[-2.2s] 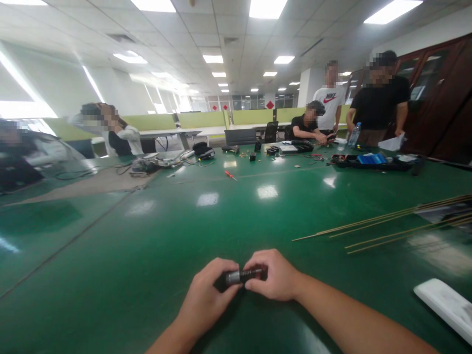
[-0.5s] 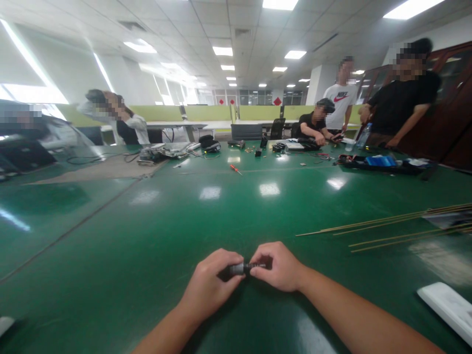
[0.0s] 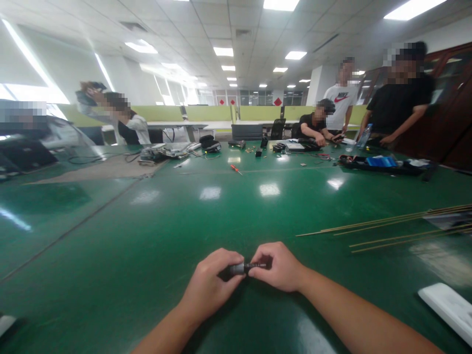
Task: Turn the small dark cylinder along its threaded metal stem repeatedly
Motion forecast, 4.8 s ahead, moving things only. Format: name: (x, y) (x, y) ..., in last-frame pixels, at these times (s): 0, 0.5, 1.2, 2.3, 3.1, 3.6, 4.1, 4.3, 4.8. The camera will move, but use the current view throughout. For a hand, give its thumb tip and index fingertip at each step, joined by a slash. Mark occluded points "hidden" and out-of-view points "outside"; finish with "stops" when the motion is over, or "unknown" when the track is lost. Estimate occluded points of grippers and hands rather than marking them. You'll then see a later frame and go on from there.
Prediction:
left hand: (240, 272)/(243, 265) (240, 272)/(243, 264) (239, 272)/(242, 264) (238, 270)/(240, 261) (236, 270)/(238, 259) stops
right hand: (250, 274)/(254, 271) (252, 274)/(256, 272) (253, 274)/(258, 271) (256, 269)/(260, 267) (257, 268)/(261, 266) (257, 267)/(261, 265) stops

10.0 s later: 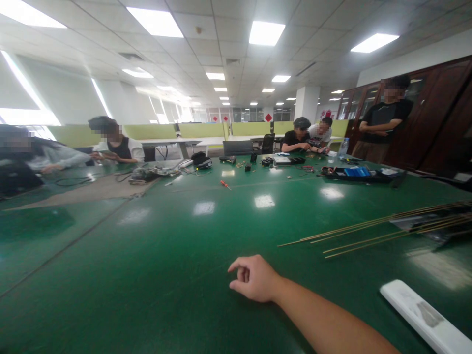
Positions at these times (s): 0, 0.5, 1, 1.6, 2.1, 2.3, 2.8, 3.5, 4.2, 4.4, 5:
dark and silver cylinder with threaded metal stem: hidden hidden (172, 270) (221, 276) (223, 281) stops
right hand: (231, 288)/(228, 275) (232, 288)/(228, 277) (236, 279)/(231, 266) (238, 286)/(232, 264) (235, 289)/(231, 276) (234, 288)/(232, 280) (234, 285)/(232, 284) stops

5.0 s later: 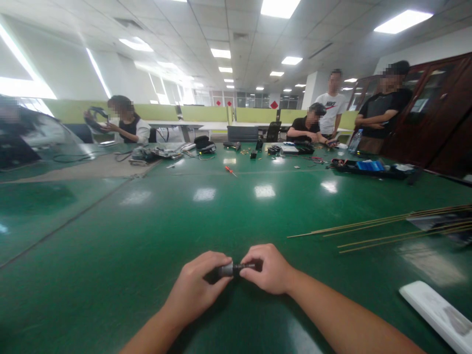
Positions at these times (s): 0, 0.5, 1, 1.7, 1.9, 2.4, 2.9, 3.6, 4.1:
dark and silver cylinder with threaded metal stem: (228, 269) (227, 269) (227, 268) (225, 267) (226, 266) (224, 265) (224, 264) (222, 263) (220, 261)
left hand: (228, 274)/(231, 266) (226, 274)/(230, 264) (226, 272)/(229, 264) (226, 271)/(229, 262) (225, 271)/(228, 262) (224, 270)/(227, 262) (223, 269)/(225, 260) (221, 267)/(224, 257) (220, 266)/(223, 256)
right hand: (242, 274)/(241, 272) (242, 272)/(242, 271) (244, 271)/(243, 270) (244, 269)/(245, 269) (245, 269)/(245, 268) (246, 267)/(246, 267) (248, 266)/(248, 266) stops

